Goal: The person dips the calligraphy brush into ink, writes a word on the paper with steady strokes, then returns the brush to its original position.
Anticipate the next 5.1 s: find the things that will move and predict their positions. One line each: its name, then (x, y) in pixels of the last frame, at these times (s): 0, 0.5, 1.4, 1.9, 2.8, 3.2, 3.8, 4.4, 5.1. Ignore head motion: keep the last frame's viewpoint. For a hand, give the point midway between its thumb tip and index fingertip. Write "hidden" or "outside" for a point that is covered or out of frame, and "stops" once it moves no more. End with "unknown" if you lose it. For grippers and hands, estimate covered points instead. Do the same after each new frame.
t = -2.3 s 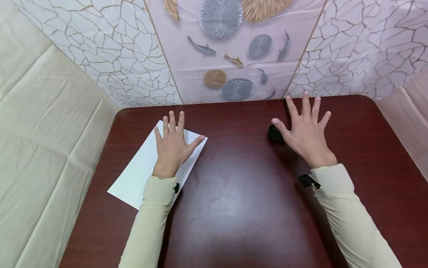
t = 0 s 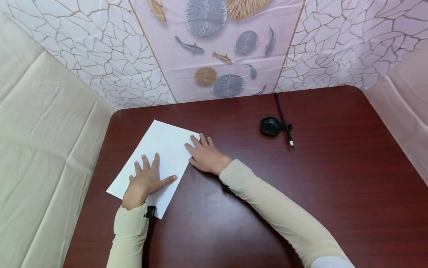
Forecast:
white sheet of paper: (156, 168) (157, 168) (173, 170) (187, 171) (213, 176) (220, 178) (227, 176) stops
left hand: (171, 165) (170, 165) (170, 169) (175, 171) (191, 182) (199, 181) unknown

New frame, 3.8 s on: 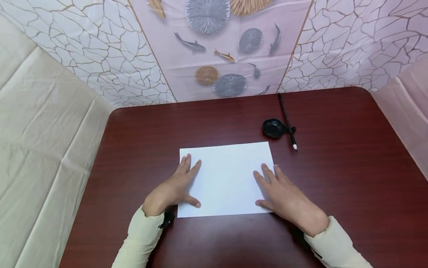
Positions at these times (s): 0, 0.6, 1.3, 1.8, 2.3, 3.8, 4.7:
black calligraphy brush: (287, 122) (287, 122) (287, 122) (288, 123) (290, 115) (303, 98) (295, 101)
right hand: (260, 188) (279, 145) (293, 123) (290, 125) (292, 116) (298, 106) (289, 109)

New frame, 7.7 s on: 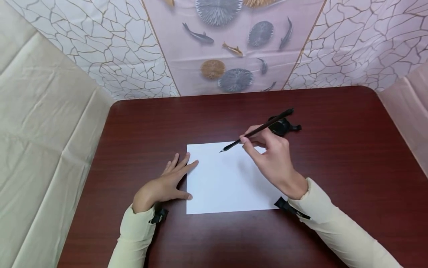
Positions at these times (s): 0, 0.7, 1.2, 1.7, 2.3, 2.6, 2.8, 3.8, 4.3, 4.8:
black calligraphy brush: (257, 130) (238, 145) (237, 152) (234, 164) (235, 166) (238, 159) (238, 158) (239, 156) (242, 162) (240, 159)
right hand: (247, 137) (232, 148) (231, 154) (228, 167) (228, 169) (231, 162) (231, 160) (232, 158) (236, 166) (236, 162)

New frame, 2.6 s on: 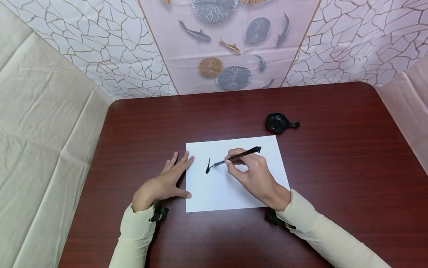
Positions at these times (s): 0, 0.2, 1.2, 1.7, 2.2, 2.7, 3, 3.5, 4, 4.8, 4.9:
black calligraphy brush: (236, 157) (236, 156) (237, 154) (240, 160) (239, 157) (241, 146) (248, 142) (252, 151) (249, 156) (251, 162) (251, 162)
right hand: (230, 160) (229, 158) (230, 156) (234, 164) (234, 160) (236, 149) (240, 145) (243, 153) (241, 157) (245, 165) (245, 165)

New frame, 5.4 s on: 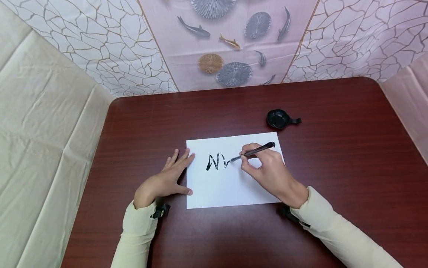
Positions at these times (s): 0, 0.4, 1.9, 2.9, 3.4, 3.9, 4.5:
black calligraphy brush: (251, 153) (253, 145) (256, 151) (265, 155) (273, 150) (271, 152) (268, 157)
right hand: (247, 155) (248, 147) (251, 153) (255, 158) (263, 150) (262, 152) (261, 158)

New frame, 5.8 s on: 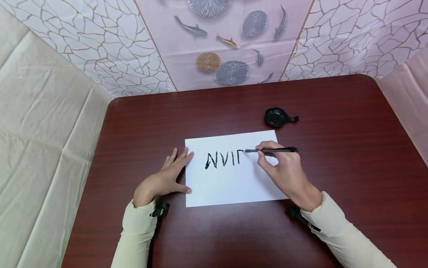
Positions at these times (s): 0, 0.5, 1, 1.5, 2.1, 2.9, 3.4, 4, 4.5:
black calligraphy brush: (271, 150) (276, 157) (266, 168) (285, 150) (285, 139) (283, 142) (282, 146) (296, 138) (299, 140)
right hand: (262, 150) (267, 157) (258, 167) (272, 150) (274, 140) (275, 144) (274, 150) (284, 140) (287, 141)

